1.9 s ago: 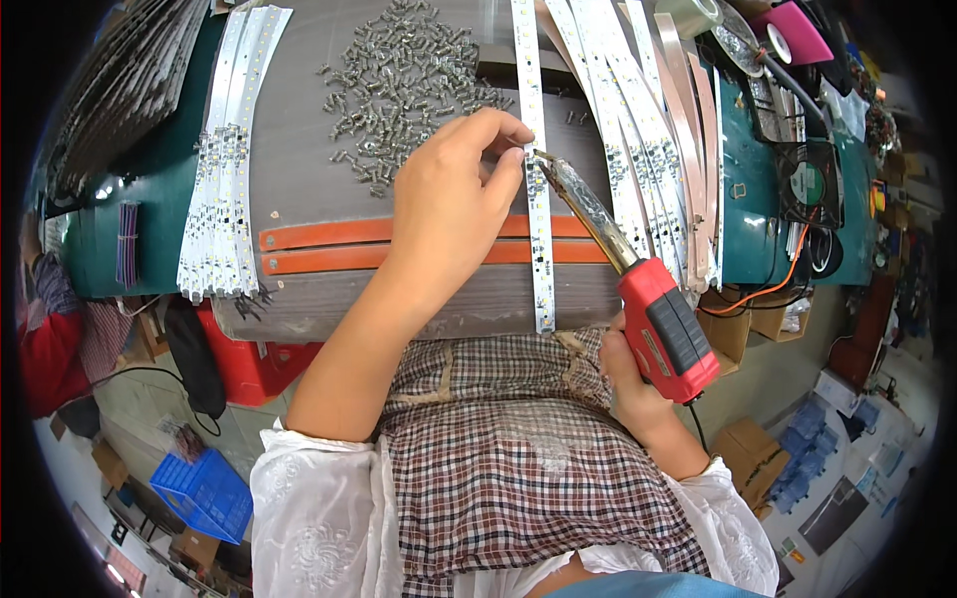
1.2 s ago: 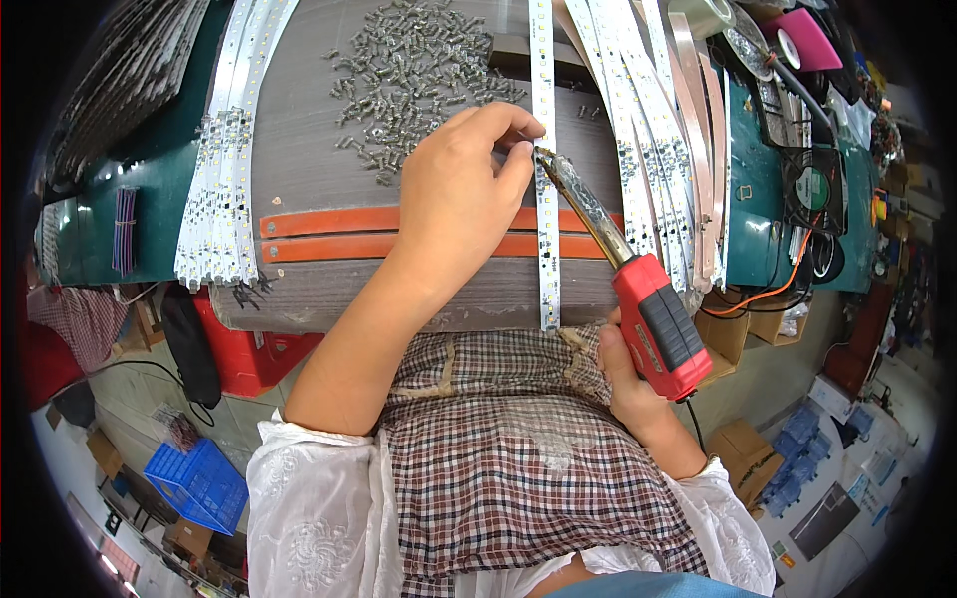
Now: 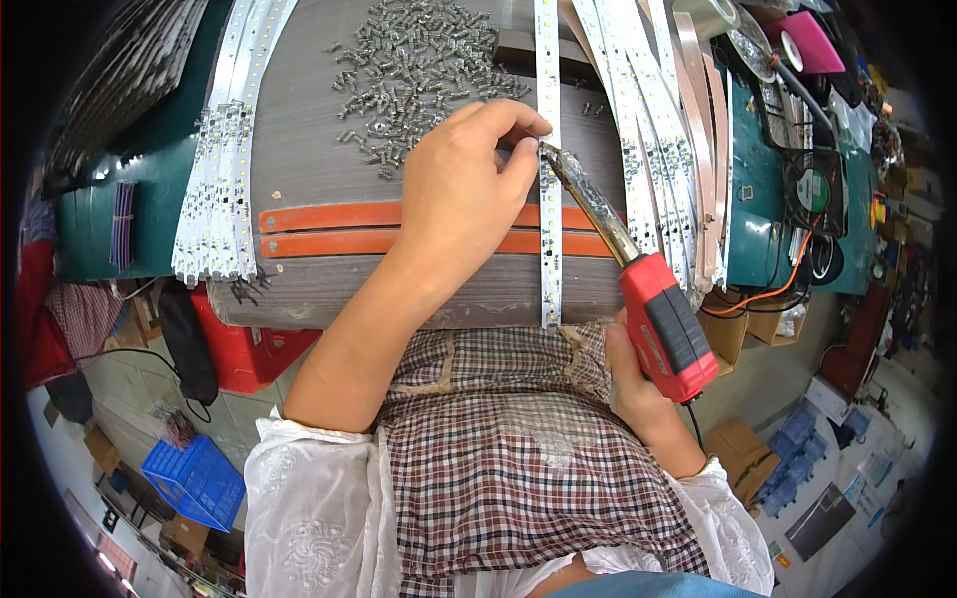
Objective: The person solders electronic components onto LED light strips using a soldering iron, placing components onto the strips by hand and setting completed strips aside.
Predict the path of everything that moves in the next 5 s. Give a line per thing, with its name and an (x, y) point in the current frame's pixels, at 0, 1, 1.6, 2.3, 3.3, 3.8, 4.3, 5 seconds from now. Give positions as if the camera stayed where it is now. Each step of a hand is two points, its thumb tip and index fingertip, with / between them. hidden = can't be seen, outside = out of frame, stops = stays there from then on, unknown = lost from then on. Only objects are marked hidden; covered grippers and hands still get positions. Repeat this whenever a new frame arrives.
red soldering gun: (655, 303) (660, 142) (757, 189) (793, 223) (778, 248) (755, 237) (734, 192) (736, 182)
white LED strip: (550, 158) (554, 154) (271, 123) hidden hidden hidden hidden hidden
white LED strip: hidden hidden (677, 156) (710, 176) (714, 164) (719, 138) hidden hidden
left hand: (526, 143)/(534, 127) (547, 177)/(548, 129) (273, 134)/(267, 60) (508, 125)/(521, 106) (566, 168)/(605, 120) (560, 159)/(586, 123) (501, 163)/(525, 136) outside
right hand: (599, 334)/(611, 313) (635, 188)/(684, 163) (679, 198)/(731, 189) (707, 220)/(742, 210) (706, 244)/(745, 243) (713, 241)/(755, 235) (705, 208)/(740, 193) (692, 190)/(729, 177)

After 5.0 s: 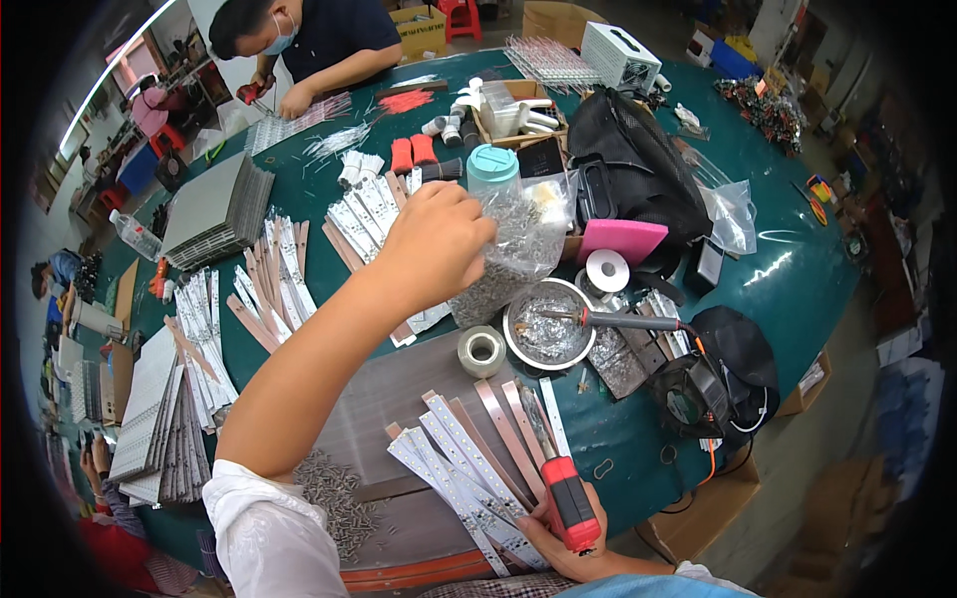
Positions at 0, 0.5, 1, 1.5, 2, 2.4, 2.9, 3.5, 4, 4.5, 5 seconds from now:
red soldering gun: (565, 490) (569, 492) (630, 524) (609, 596) (526, 573) (501, 571) (498, 575) (502, 576) (505, 579) (502, 564) (554, 590)
white LED strip: hidden hidden (549, 503) (531, 559) (458, 561) (435, 564) (436, 565) (438, 564) (439, 564) (432, 549) (431, 528)
left hand: (469, 253)/(488, 233) (448, 276)/(458, 259) (373, 520)/(368, 513) (400, 515)/(392, 513) (407, 563)/(406, 554) (417, 576)/(418, 563) (422, 576)/(416, 560) (421, 573)/(413, 558) (425, 571)/(413, 557) (422, 543)/(415, 533) (416, 530)/(415, 518)
right hand: (521, 522)/(551, 497) (522, 525)/(548, 501) (552, 549)/(579, 528) (533, 594)/(562, 586) (470, 590)/(491, 569) (449, 591)/(465, 569) (446, 593)/(464, 572) (448, 594)/(466, 572) (449, 592)/(463, 579) (456, 577)/(474, 562) outside/(521, 591)

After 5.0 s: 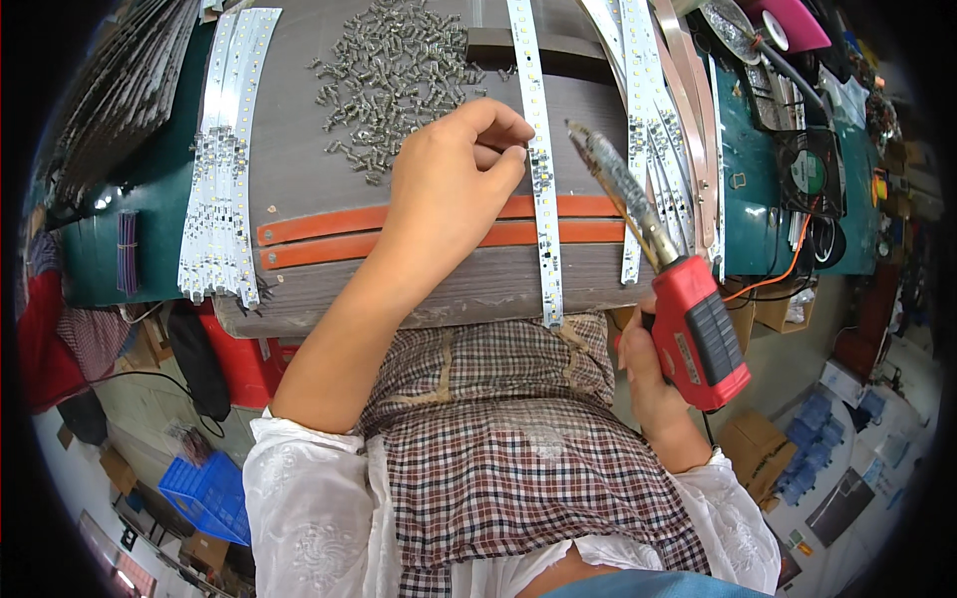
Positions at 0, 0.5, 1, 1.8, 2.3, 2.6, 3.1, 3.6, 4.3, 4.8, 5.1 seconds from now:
red soldering gun: (689, 311) (658, 306) (651, 304) (690, 307) (675, 128) (671, 113) (774, 174) (788, 213) (707, 199) (697, 206) (697, 207)
white LED strip: (540, 158) (540, 163) (538, 161) (542, 159) (543, 154) (555, 142) (235, 161) hidden hidden hidden hidden
white LED strip: hidden hidden hidden hidden hidden hidden (687, 135) (689, 158) (596, 177) (579, 177) (581, 179)
left hand: (515, 155)/(517, 138) (512, 154)/(520, 136) (511, 154)/(519, 134) (513, 154)/(524, 134) (533, 175)/(535, 133) (545, 186)/(550, 128) (228, 167)/(219, 114) (488, 84)/(473, 74) (555, 178)/(556, 169) stops
right hand: (624, 330)/(633, 308) (597, 334)/(608, 317) (599, 330)/(608, 313) (629, 321)/(633, 314) (639, 169)/(692, 146) (642, 160)/(687, 133) (667, 189)/(717, 175) (662, 221)/(709, 197) (593, 230)/(633, 198) (569, 251)/(621, 206) (570, 249)/(618, 209)

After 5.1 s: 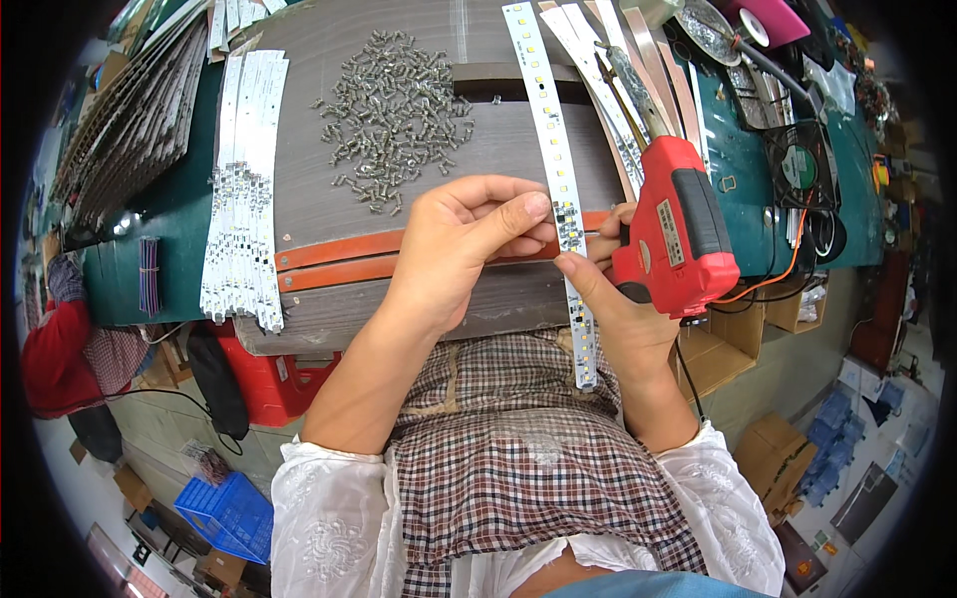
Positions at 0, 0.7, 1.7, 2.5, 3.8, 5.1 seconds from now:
red soldering gun: (676, 214) (654, 237) (663, 314) (646, 306) (654, 109) (774, 195)
white LED strip: (564, 197) (556, 202) (534, 174) (533, 175) (537, 156) hidden
left hand: (536, 197)/(543, 196) (540, 189)/(537, 187) (513, 171)/(516, 155) (509, 175)/(514, 156) (539, 197)/(529, 150) (501, 104)/(483, 94)
right hand: (558, 264)/(601, 222) (550, 261)/(600, 223) (605, 345)/(616, 325) (594, 336)/(604, 319) (645, 162)/(685, 122) (656, 236)/(711, 191)

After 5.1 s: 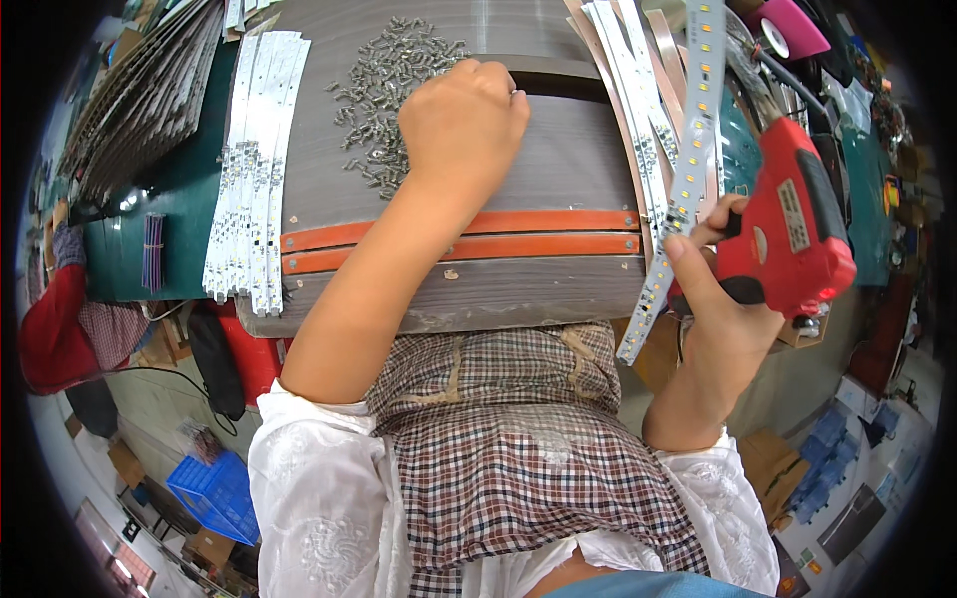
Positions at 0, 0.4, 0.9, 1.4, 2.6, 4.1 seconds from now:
red soldering gun: (787, 206) (715, 193) (691, 201) (690, 201) (684, 217) (652, 306)
white LED strip: (691, 172) (584, 180) (565, 192) (567, 194) (569, 190) (549, 170)
left hand: (519, 98)/(501, 87) (551, 188)/(552, 175) (534, 203)/(537, 187) (538, 207)/(541, 194) (554, 195)/(552, 176) (525, 165)/(535, 146)
right hand: (668, 239)/(724, 198) (600, 225)/(641, 191) (580, 234)/(626, 202) (581, 238)/(626, 203) (565, 244)/(616, 203) (597, 334)/(608, 320)

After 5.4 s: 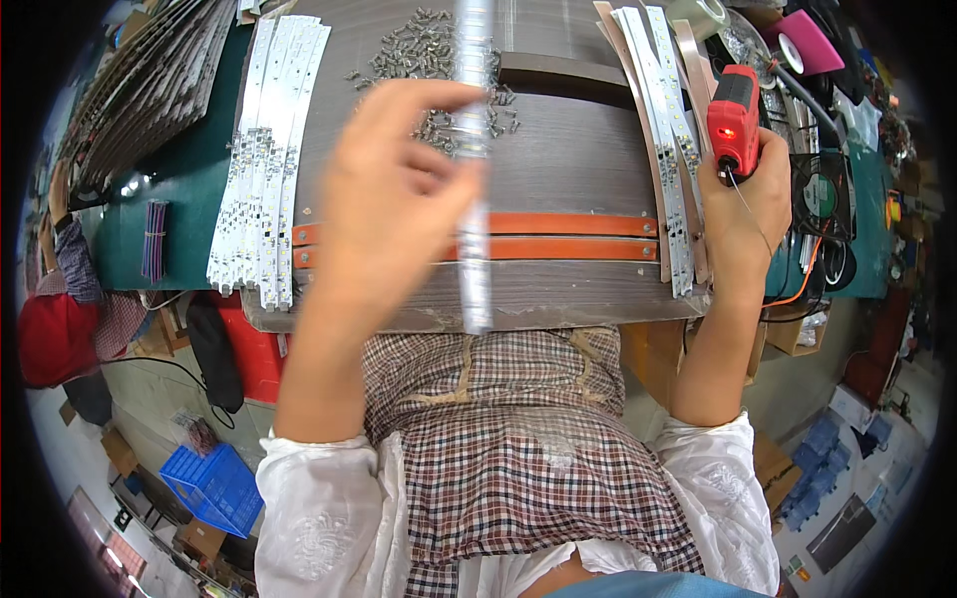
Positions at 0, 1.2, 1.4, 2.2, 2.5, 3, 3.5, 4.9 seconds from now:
red soldering gun: (734, 117) (785, 143) (797, 159) (783, 265) (751, 235) (732, 234) (721, 220) (692, 217)
white LED strip: hidden hidden hidden (681, 222) (653, 203) (629, 207) (622, 198) (584, 191)
left hand: (464, 171)/(461, 103) (441, 159)/(424, 152) (439, 175)/(425, 160) (449, 174)/(434, 165) (453, 159)/(443, 152) (464, 163)/(459, 150) (482, 165)/(472, 155) (555, 186)/(556, 171)
right hand: (713, 160)/(747, 133) (715, 173)/(755, 154) (723, 187)/(762, 167) (677, 289)/(719, 249) (656, 267)/(687, 231) (641, 267)/(669, 232) (626, 255)/(656, 222) (582, 256)/(623, 211)

